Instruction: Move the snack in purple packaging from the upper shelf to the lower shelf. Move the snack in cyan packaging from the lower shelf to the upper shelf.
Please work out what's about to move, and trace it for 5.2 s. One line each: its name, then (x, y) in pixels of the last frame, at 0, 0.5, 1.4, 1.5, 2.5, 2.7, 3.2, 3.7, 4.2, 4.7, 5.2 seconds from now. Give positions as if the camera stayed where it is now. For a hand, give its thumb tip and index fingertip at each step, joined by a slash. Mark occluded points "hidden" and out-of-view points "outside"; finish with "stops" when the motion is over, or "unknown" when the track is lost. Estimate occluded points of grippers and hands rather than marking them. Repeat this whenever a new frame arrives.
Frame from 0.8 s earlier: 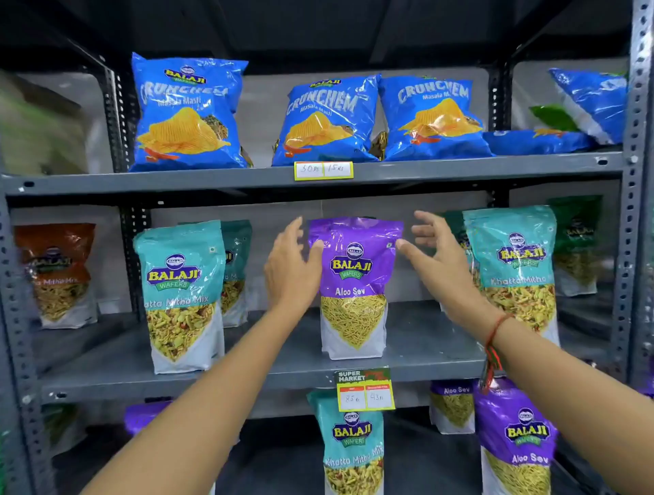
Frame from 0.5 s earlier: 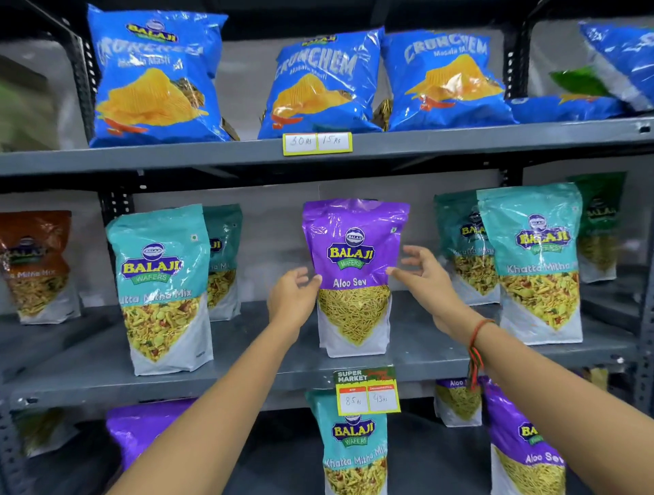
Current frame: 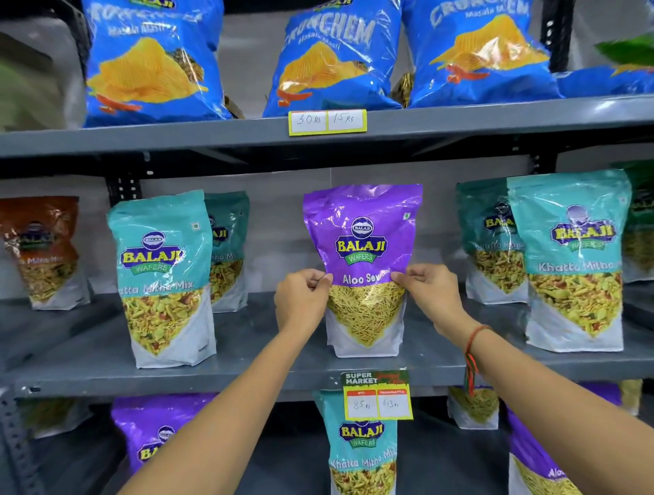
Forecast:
purple Balaji Aloo Sev pouch: (364, 270) (329, 306) (261, 485) (261, 476) (264, 460) stops
cyan Balaji Khatta Mitha Mix pouch: (362, 451) (362, 451) (362, 451) (362, 451) (362, 451) (362, 451) (365, 461) outside (346, 319) (328, 277) (326, 279)
left hand: (329, 274)/(332, 283) (282, 311)/(287, 317) (226, 494)/outside (228, 483)/(227, 492) (327, 484)/(319, 479) (343, 468)/(328, 456) (335, 469)/(341, 475) outside (287, 322)/(293, 341) (284, 269)/(289, 281) (299, 285)/(285, 273)
right hand: (392, 275)/(392, 279) (373, 303)/(375, 314) (293, 486)/(294, 491) (292, 477)/(294, 480) (385, 472)/(385, 469) (396, 449)/(403, 440) (400, 448)/(400, 460) outside (394, 300)/(391, 313) (363, 258)/(362, 271) (351, 276)/(360, 266)

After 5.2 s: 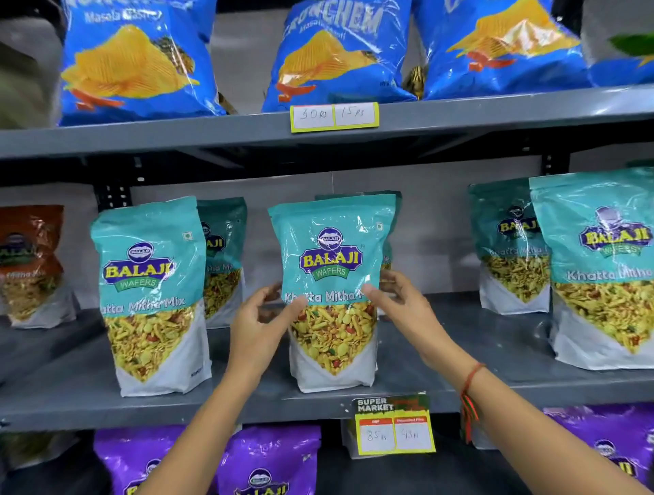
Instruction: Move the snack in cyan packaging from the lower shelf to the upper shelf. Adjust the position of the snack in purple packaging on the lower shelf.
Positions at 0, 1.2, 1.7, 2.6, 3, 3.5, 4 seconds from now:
purple Balaji Aloo Sev pouch: (268, 467) (268, 467) (268, 467) outside outside (373, 491) (376, 491)
cyan Balaji Khatta Mitha Mix pouch: (332, 292) (371, 283) stops
left hand: (303, 301)/(288, 287) (369, 369)/(352, 331) (315, 350)/(289, 318) outside outside outside outside
right hand: (361, 289)/(370, 277) (391, 369)/(390, 317) (401, 326)/(429, 302) outside outside outside outside

